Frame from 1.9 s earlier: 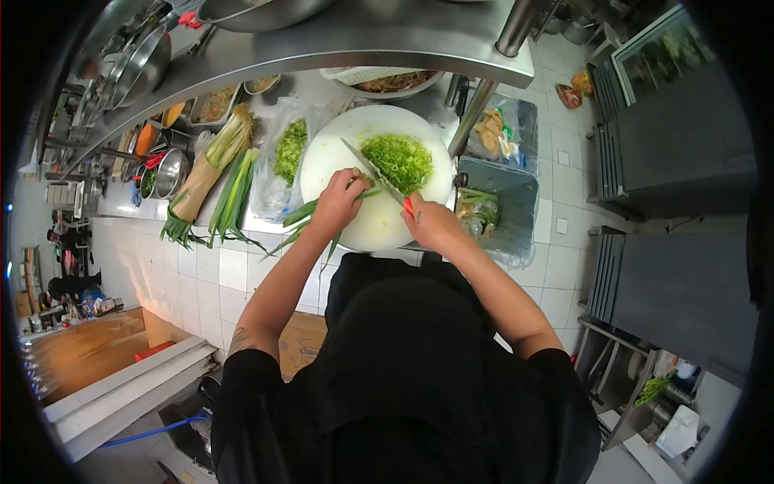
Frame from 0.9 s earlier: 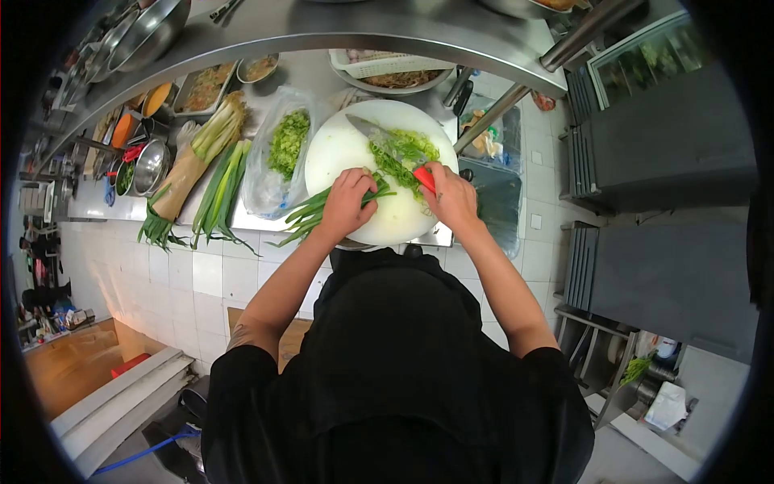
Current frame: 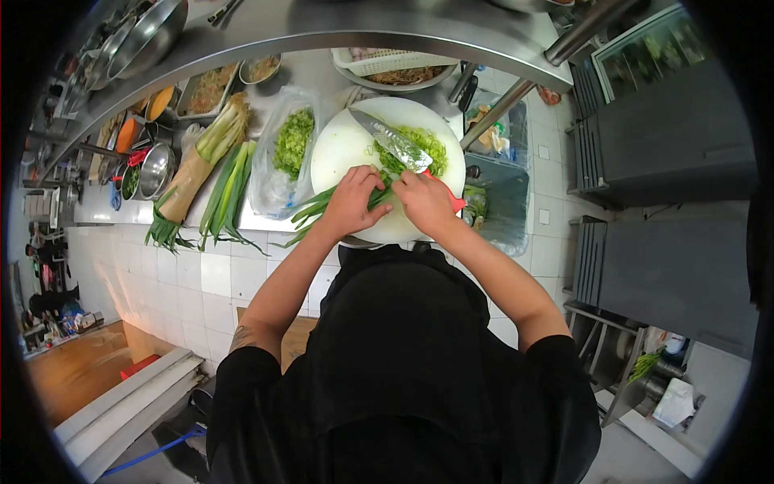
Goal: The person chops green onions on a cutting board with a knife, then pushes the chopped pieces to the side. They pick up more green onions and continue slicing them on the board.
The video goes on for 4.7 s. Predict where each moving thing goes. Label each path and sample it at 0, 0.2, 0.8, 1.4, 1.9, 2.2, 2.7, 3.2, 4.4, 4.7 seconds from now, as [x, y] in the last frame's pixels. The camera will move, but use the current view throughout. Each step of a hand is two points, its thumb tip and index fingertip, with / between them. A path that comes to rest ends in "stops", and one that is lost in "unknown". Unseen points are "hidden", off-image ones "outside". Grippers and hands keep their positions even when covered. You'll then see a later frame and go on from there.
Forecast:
red-handled chef's knife: [410, 157] [410, 157] [409, 156] [402, 168] [397, 179] [396, 184] [384, 173] [387, 179] [381, 178] [380, 175]
right hand: [404, 195]/[403, 191] [387, 195]/[384, 190] [427, 193]/[431, 177] [429, 198]/[434, 190] [426, 212]/[435, 208] [425, 218]/[436, 216] [412, 204]/[422, 204] [414, 212]/[425, 208] [405, 210]/[417, 206] [405, 211]/[417, 207]

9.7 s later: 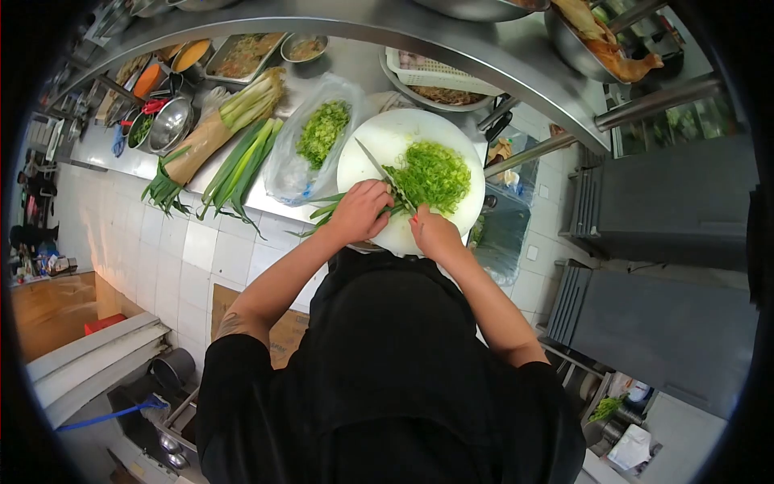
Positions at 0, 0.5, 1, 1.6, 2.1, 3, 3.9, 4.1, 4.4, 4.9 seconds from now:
red-handled chef's knife: [392, 184] [394, 188] [399, 187] [409, 185] [398, 177] [395, 179] [397, 180] [390, 180] stops

